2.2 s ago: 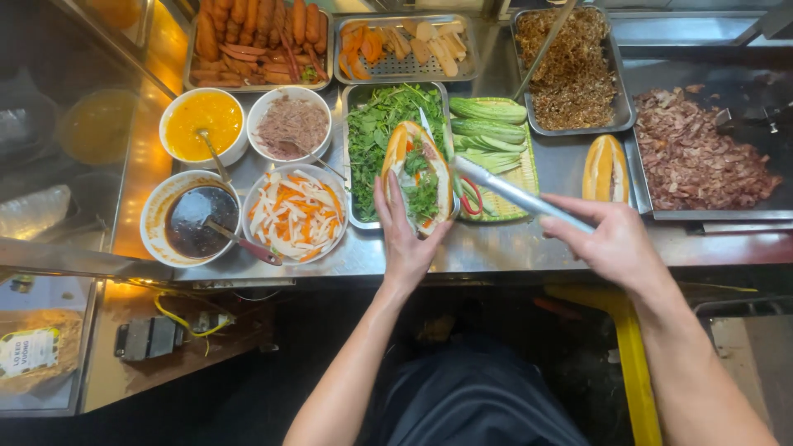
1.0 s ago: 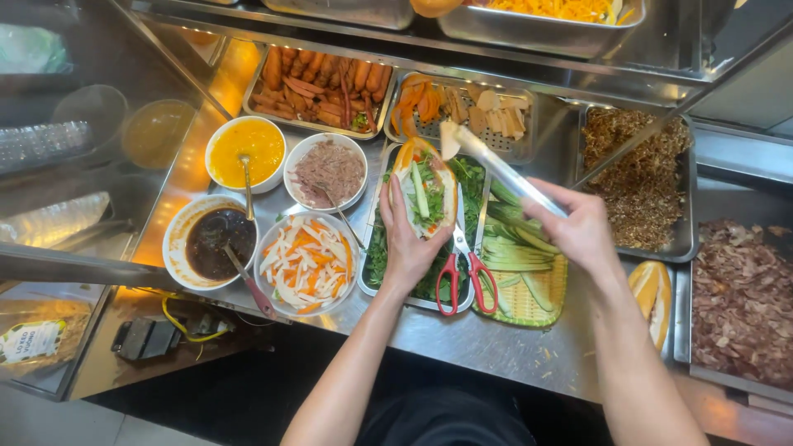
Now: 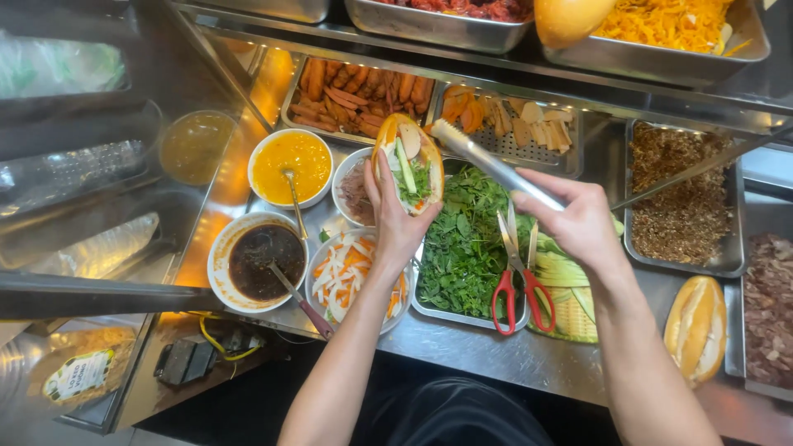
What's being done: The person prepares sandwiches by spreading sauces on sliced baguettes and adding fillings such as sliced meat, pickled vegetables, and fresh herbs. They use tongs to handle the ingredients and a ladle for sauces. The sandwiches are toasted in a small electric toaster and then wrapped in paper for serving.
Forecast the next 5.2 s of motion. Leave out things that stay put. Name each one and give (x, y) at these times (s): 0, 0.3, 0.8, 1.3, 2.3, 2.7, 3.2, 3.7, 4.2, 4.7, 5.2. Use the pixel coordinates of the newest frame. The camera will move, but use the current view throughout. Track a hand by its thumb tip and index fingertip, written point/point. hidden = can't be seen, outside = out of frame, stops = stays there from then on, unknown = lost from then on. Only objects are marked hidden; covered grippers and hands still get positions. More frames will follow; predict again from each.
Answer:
split baguette sandwich: (408, 164) (400, 168) (402, 171) (400, 162) (335, 172) (331, 170) (440, 196) (725, 331) outside outside outside
metal tongs: (498, 167) (502, 155) (496, 161) (537, 131) (422, 129) (429, 152) (536, 229) outside outside outside outside
orange-edged ham slice: hidden (440, 132) (430, 132) (408, 160) (339, 167) (337, 166) hidden hidden hidden hidden hidden
sausage strip: hidden hidden hidden hidden hidden (361, 127) (455, 199) (742, 339) outside hidden hidden
left hand: (440, 210)/(379, 149) (430, 212)/(365, 153) (433, 210)/(368, 156) (436, 202)/(366, 153) (380, 207)/(296, 170) (368, 209)/(291, 166) (463, 260)/(402, 180) (725, 399)/(687, 293) (792, 405)/(767, 304) outside (785, 375)/(789, 286)
right hand: (514, 203)/(524, 171) (501, 184)/(512, 162) (510, 189)/(514, 164) (537, 156)/(549, 140) (426, 158)/(431, 137) (446, 175)/(452, 153) (549, 284)/(568, 244) outside outside outside outside

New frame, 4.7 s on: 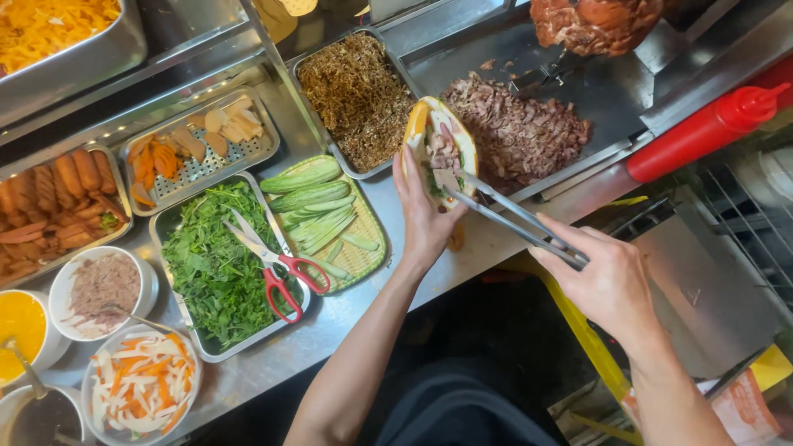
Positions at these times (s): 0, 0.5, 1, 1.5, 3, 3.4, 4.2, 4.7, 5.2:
split baguette sandwich: (441, 152) (427, 152) (420, 168) (464, 170) outside outside outside outside outside
metal tongs: (514, 219) (500, 215) (538, 181) (521, 163) outside outside outside outside outside
left hand: (469, 200)/(403, 146) (451, 204)/(390, 144) (453, 207)/(379, 153) (500, 220)/(424, 171) outside outside outside outside outside
right hand: (537, 253)/(540, 215) (522, 247)/(522, 214) (548, 204)/(546, 181) (540, 190)/(541, 158) outside outside outside outside outside

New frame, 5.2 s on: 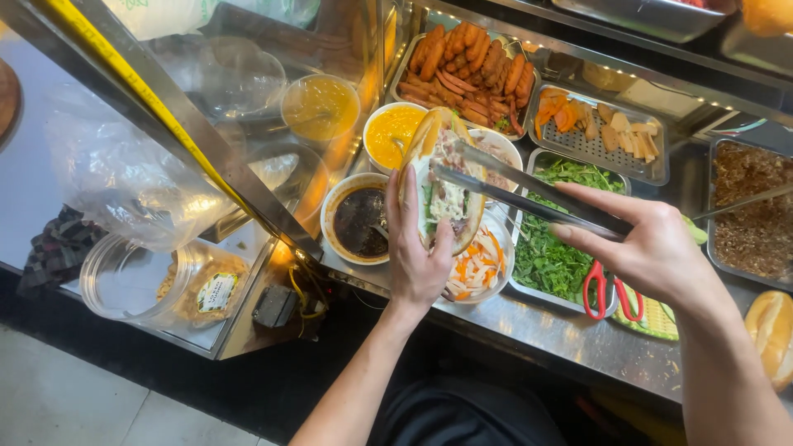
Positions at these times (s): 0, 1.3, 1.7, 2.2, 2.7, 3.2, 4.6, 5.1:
split baguette sandwich: (444, 180) (418, 230) (463, 242) (446, 233) (480, 243) (406, 253) (356, 278) (369, 241)
metal tongs: (533, 196) (564, 274) (510, 251) (540, 284) (523, 256) (578, 277) (584, 289) (584, 289)
sauce ladle with reddish-brown handle: (380, 232) (380, 232) (380, 232) (380, 232) (380, 232) hidden (449, 196) (479, 240)
bunch of pale shredded filling: (447, 198) (424, 239) (469, 266) hidden hidden hidden hidden hidden
bunch of pickled carrot and radish: hidden hidden (459, 220) (443, 210) (479, 226) (402, 238) (349, 267) (359, 262)
left hand: (445, 219)/(407, 169) (450, 276)/(385, 225) (497, 288)/(420, 240) (484, 275)/(407, 229) (520, 295)/(444, 237) (453, 299)/(359, 257) (403, 311)/(313, 290) (417, 257)/(319, 233)
right hand: (556, 235)/(558, 183) (588, 316)/(588, 288) (533, 298)/(540, 260) (563, 333)/(564, 293) (552, 303)/(557, 273) (581, 311)/(598, 293) (515, 193)/(505, 186) (564, 235)/(554, 223)

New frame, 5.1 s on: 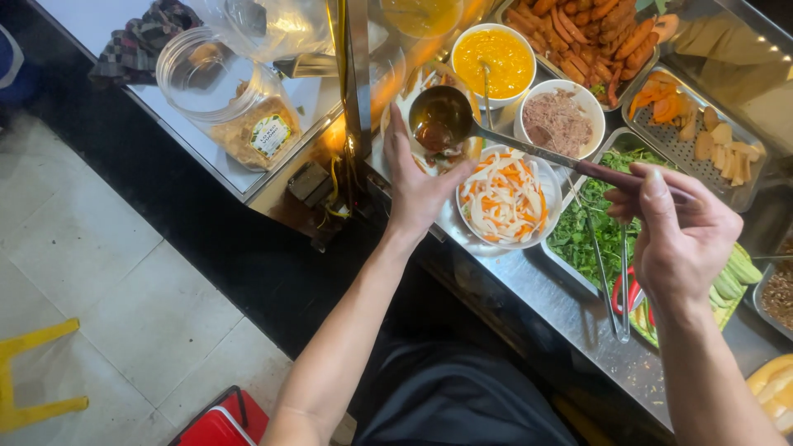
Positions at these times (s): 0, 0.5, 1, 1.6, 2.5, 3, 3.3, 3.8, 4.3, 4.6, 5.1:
split baguette sandwich: (434, 130) (447, 143) (419, 141) (557, 173) outside outside outside outside outside outside hidden
sauce ladle with reddish-brown handle: (551, 156) (556, 114) (549, 133) (448, 172) stops
bunch of pickled carrot and radish: (421, 140) (442, 128) (415, 126) (561, 159) hidden hidden hidden hidden hidden hidden hidden
left hand: (473, 165)/(388, 104) (478, 208)/(391, 126) (445, 195)/(368, 122) (548, 255)/(519, 139) outside outside outside outside outside outside outside
right hand: (645, 177)/(636, 167) (641, 174)/(642, 153) (613, 180)/(608, 165) (592, 220)/(574, 198) outside outside outside outside outside outside outside

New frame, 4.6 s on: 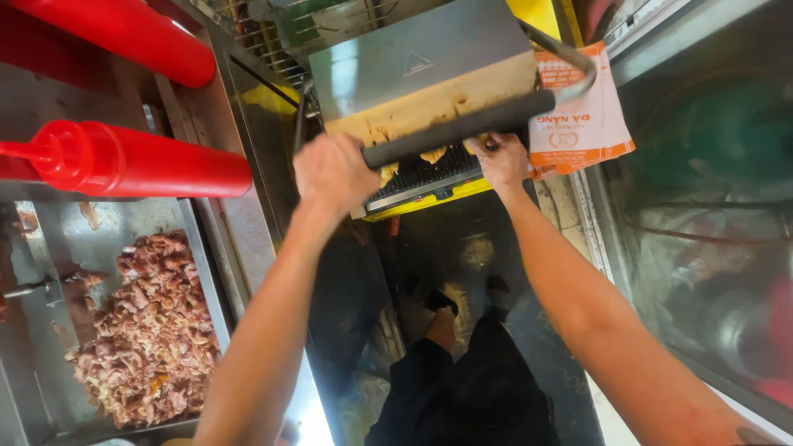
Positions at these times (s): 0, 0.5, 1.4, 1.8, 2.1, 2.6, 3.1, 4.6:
steel sandwich press lid: (428, 77) (415, 104) (315, 438) (315, 438) hidden hidden hidden hidden
left hand: (375, 178)/(359, 169) (391, 226)/(386, 224) outside outside outside outside outside outside
right hand: (472, 141)/(480, 146) (449, 229)/(452, 227) outside/(205, 423) outside outside outside outside outside

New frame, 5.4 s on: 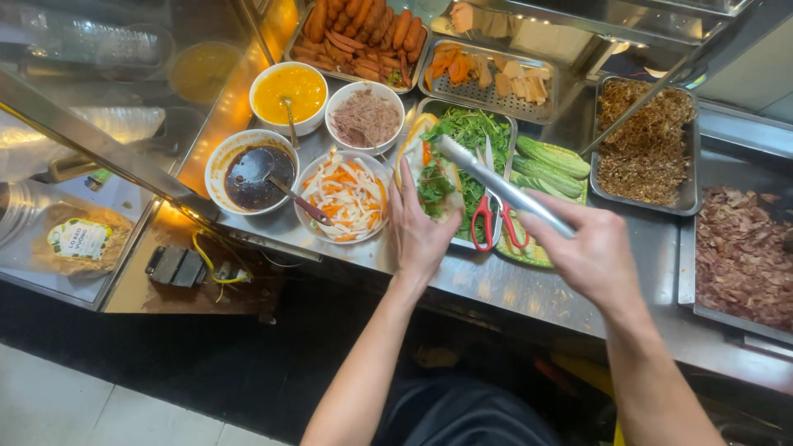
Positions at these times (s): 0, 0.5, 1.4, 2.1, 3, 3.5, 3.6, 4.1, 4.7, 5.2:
split baguette sandwich: (429, 171) (446, 186) (476, 194) (479, 197) (486, 184) (504, 172) (502, 163) (498, 138) (451, 103) (394, 86)
metal tongs: (506, 187) (514, 197) (582, 247) (584, 260) (557, 254) (601, 226) (602, 203) (560, 99) (496, 99) (466, 87)
bunch of green herbs: (434, 187) (450, 197) (476, 206) (480, 206) (483, 199) (503, 180) (503, 173) (502, 151) (454, 121) (399, 103)
cucumber strip: hidden hidden hidden (533, 214) (501, 187) (503, 176) (502, 167) (499, 145) (451, 118) (395, 100)
pale pork roll slice: hidden hidden hidden hidden hidden hidden hidden hidden (454, 79) (398, 66)
left hand: (463, 207)/(398, 156) (482, 223)/(411, 168) (497, 235)/(446, 174) (500, 237)/(456, 173) (502, 226)/(464, 166) (522, 213)/(478, 151) (523, 203)/(476, 144) (522, 172)/(470, 120) (480, 137)/(420, 97) (419, 119)/(365, 79)
right hand: (521, 218)/(526, 192) (526, 229)/(539, 194) (601, 272)/(598, 249) (600, 283)/(603, 263) (566, 287)/(575, 266) (607, 263)/(625, 243) (605, 236)/(623, 218) (560, 120)/(567, 114) (497, 132)/(509, 108) (465, 101)/(476, 94)

